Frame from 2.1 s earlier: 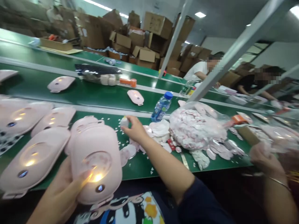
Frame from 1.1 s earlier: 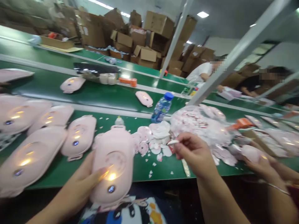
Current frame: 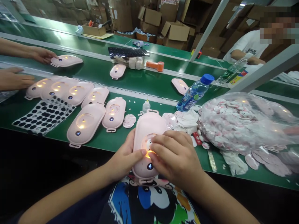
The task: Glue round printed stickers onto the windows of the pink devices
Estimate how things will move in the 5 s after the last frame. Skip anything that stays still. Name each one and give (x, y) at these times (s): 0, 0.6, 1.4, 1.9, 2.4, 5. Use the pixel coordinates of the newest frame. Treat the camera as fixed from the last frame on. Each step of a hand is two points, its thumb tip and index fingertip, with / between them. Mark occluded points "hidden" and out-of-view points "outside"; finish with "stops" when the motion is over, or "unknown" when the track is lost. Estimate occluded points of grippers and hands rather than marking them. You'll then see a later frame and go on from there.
left hand: (146, 147)/(144, 128) (145, 141)/(141, 126) (144, 147)/(141, 127) (150, 152)/(145, 129) (150, 150)/(146, 131) unknown
right hand: (152, 152)/(151, 148) (152, 148)/(149, 143) (153, 153)/(169, 125) (157, 150)/(170, 126) (155, 154)/(175, 129) (281, 121)/(254, 118)

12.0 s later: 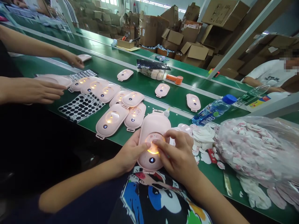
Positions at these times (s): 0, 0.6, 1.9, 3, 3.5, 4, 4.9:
pink device with lit window: (154, 142) (150, 139) (144, 135) (151, 141) (151, 141) (152, 142) (143, 133)
small glue bottle with yellow nozzle: (166, 113) (166, 113) (173, 136) (173, 147) (175, 150) (176, 151) (168, 118)
round pink printed sticker: (155, 142) (151, 139) (144, 136) (150, 148) (152, 147) (153, 148) (143, 133)
left hand: (153, 142)/(152, 129) (150, 140)/(148, 127) (140, 138)/(141, 126) (145, 148)/(148, 130) (146, 147)/(147, 131) (147, 148)/(149, 132) (141, 132)/(141, 124)
right hand: (161, 149)/(154, 144) (151, 140)/(163, 118) (166, 142)/(167, 130) (179, 148)/(170, 140) (181, 152)/(172, 143) (180, 154)/(172, 144) (158, 147)/(159, 144)

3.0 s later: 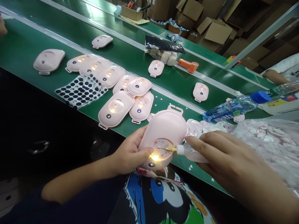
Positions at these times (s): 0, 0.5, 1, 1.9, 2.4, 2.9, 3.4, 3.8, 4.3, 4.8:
pink device with lit window: (163, 141) (164, 141) (165, 142) (152, 128) (147, 129) (156, 134) (157, 135) (159, 137) (157, 139) (161, 141)
small glue bottle with yellow nozzle: (191, 151) (193, 155) (194, 156) (180, 112) stops
round pink printed sticker: (162, 149) (164, 148) (166, 149) (152, 128) (147, 128) (157, 133) (157, 134) (160, 136) (158, 138) (163, 141)
left hand: (156, 148)/(159, 127) (157, 148)/(158, 127) (160, 149)/(161, 129) (150, 127)/(149, 118) (147, 127)/(145, 118) (159, 133)/(154, 123) (160, 135)/(154, 124) (161, 137)/(157, 126) (159, 139)/(154, 128) (161, 142)/(158, 128)
right hand: (199, 154)/(187, 142) (202, 159)/(190, 145) (199, 160)/(189, 147) (165, 142)/(166, 139) (191, 141)/(187, 136) (199, 142)/(197, 139) (196, 143)/(195, 136) (197, 142)/(194, 136) (201, 142)/(200, 136) (205, 158)/(199, 146)

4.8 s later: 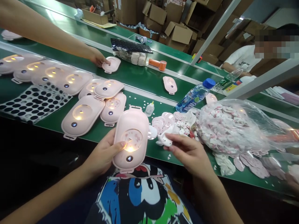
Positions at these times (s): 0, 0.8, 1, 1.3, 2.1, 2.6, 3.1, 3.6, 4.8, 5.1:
pink device with lit window: (131, 139) (139, 145) (139, 145) (139, 143) (139, 143) (140, 142) (138, 141) (110, 132) hidden hidden
round pink printed sticker: (132, 139) (140, 144) (140, 145) (140, 144) (136, 154) (137, 152) (137, 151) (110, 138) hidden hidden
white bunny sticker: (164, 139) (139, 143) (139, 143) (139, 143) (136, 152) (137, 150) (137, 149) (112, 136) hidden hidden
white wiping cloth: (186, 118) (186, 118) (186, 118) (186, 118) (186, 118) (186, 118) (186, 118) (149, 146) (189, 158) (202, 162)
left hand: (129, 140)/(128, 128) (135, 146)/(138, 130) (135, 148)/(137, 131) (133, 149)/(135, 131) (137, 150)/(137, 130) (136, 148)/(139, 131) (135, 147)/(137, 130) (111, 132)/(107, 118) unknown
right hand: (169, 145)/(165, 136) (144, 152)/(137, 147) (147, 149)/(143, 139) (148, 150)/(164, 122) (144, 155)/(158, 127) (144, 153)/(158, 126) (143, 154)/(156, 126) (169, 141)/(166, 135) (203, 156)/(196, 147) (197, 160)/(189, 150)

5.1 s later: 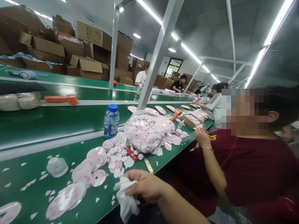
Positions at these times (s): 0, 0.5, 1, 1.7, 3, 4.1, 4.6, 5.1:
white wiping cloth: (126, 196) (131, 178) (130, 171) (117, 170) stops
right hand: (124, 195)/(123, 185) (138, 167)/(134, 173) (131, 165)/(129, 160) outside outside unknown

